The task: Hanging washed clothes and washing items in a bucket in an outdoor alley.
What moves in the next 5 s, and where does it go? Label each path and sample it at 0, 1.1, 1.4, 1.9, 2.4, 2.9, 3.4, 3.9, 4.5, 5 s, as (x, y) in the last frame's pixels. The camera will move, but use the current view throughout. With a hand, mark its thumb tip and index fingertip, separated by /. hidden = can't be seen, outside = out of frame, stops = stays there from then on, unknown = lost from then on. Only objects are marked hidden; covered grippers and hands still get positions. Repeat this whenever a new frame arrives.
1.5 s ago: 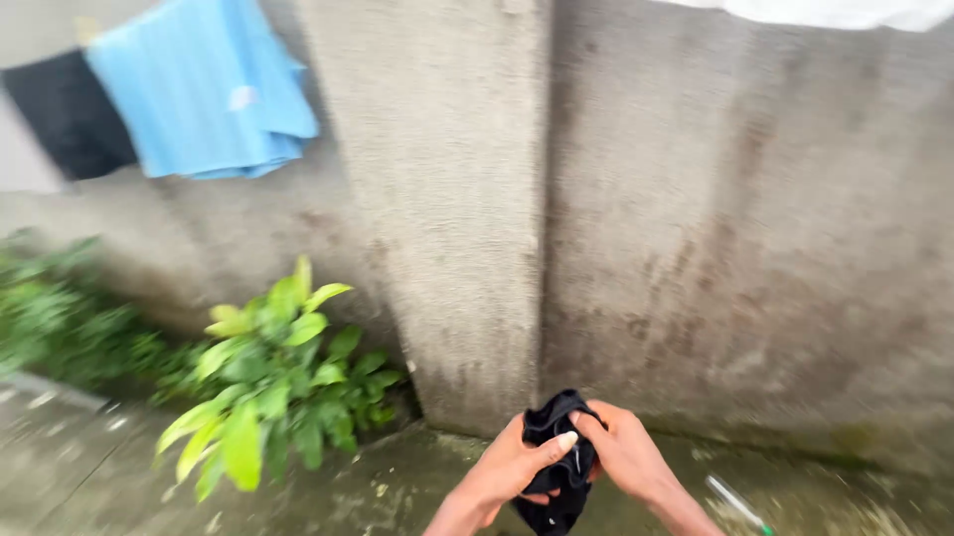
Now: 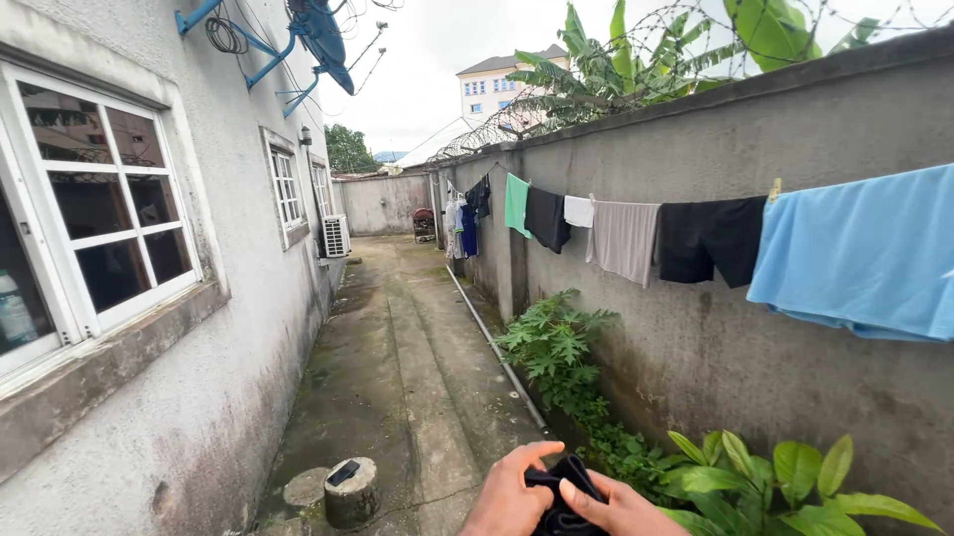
black shorts with white chevrons: (563, 502) (532, 392) (521, 359) (493, 318) (474, 296) (480, 278) (461, 263) (442, 248) (429, 237) (420, 231)
left hand: (540, 491)/(554, 447) (491, 343)/(475, 351) (486, 347)/(472, 341) (451, 294)/(440, 302) (446, 283)/(434, 287) (441, 259)/(437, 262) (424, 237)/(428, 246) (419, 236)/(420, 235) (406, 220)/(406, 219) (398, 211)/(396, 208)
right hand: (568, 486)/(555, 482) (576, 324)/(571, 328) (562, 309)/(558, 302) (521, 289)/(526, 286) (514, 267)/(520, 270) (512, 246)/(511, 253) (488, 236)/(485, 241) (459, 225)/(456, 228) (448, 214)/(444, 216) (444, 209)/(443, 211)

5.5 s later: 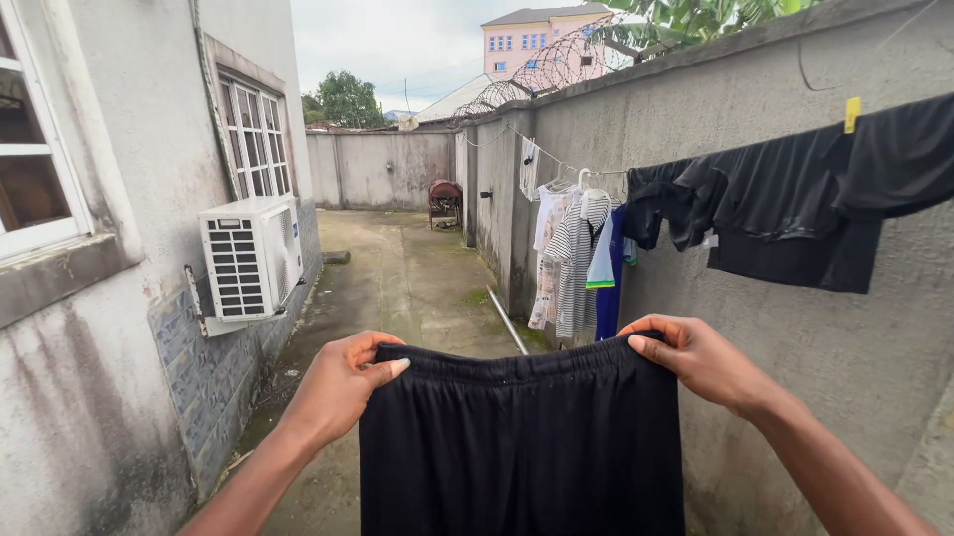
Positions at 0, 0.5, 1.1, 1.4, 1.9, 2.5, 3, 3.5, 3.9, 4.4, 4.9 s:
black shorts with white chevrons: (522, 450) (501, 376) (484, 311) (477, 291) (472, 255) (475, 242) (478, 218) (483, 201) (502, 191) (547, 153) (591, 131)
left hand: (401, 359)/(403, 348) (422, 304)/(422, 299) (423, 261)/(433, 267) (423, 249)/(428, 258) (434, 237)/(435, 233) (444, 210)/(443, 200) (447, 190)/(450, 185) (460, 176)/(466, 164) (485, 163)/(488, 153) (531, 139)/(530, 117) (576, 133)/(571, 100)
right hand: (628, 339)/(613, 344) (598, 304)/(588, 307) (569, 266)/(558, 265) (548, 244)/(539, 247) (528, 225)/(523, 228) (523, 222)/(532, 222) (515, 192)/(523, 198) (526, 176)/(531, 183) (549, 160)/(551, 167) (580, 104)/(592, 100) (613, 74)/(624, 72)

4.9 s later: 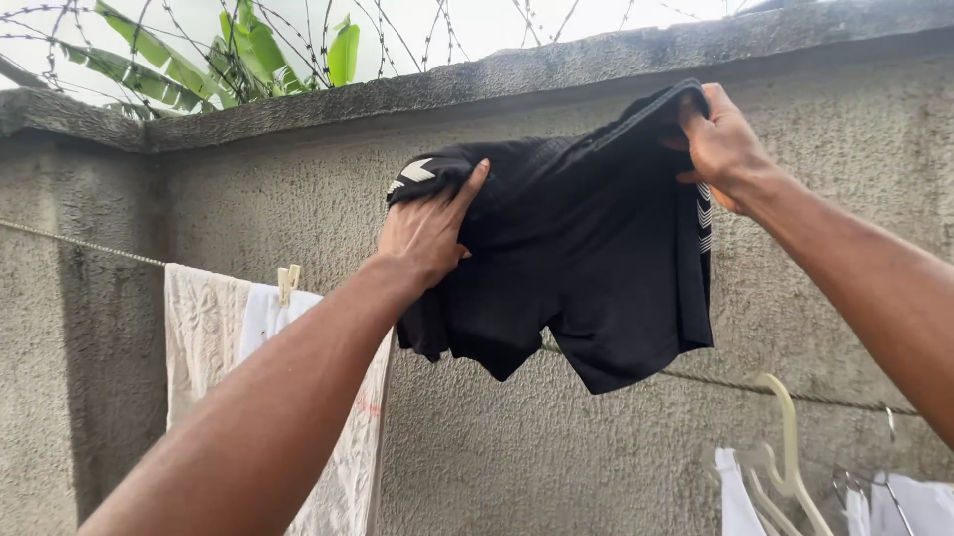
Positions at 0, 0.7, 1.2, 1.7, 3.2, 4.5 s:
black shorts with white chevrons: (555, 253) (529, 330) (544, 361) (505, 346) (474, 429) (364, 510)
left hand: (471, 258)/(486, 157) (469, 244)/(463, 221) (472, 260)/(459, 269) (429, 238)/(438, 238) (374, 291)/(381, 297) outside/(360, 527)
right hand: (681, 95)/(672, 104) (656, 185)/(651, 209) (666, 221)/(676, 236) (690, 208)/(711, 233) (704, 352)/(710, 382) outside

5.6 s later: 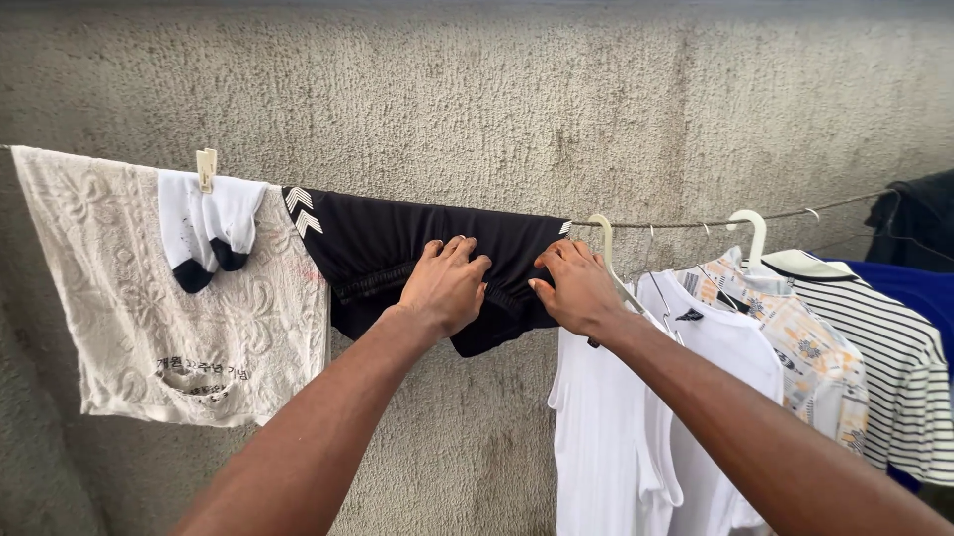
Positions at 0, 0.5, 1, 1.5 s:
black shorts with white chevrons: (425, 265) (453, 257) stops
left hand: (482, 289)/(481, 264) (563, 326)/(566, 289) (663, 378)/(670, 340) (728, 403)/(734, 374)
right hand: (535, 287)/(541, 268) (650, 324)/(656, 303) (753, 382)/(764, 358) (858, 431)/(874, 404)

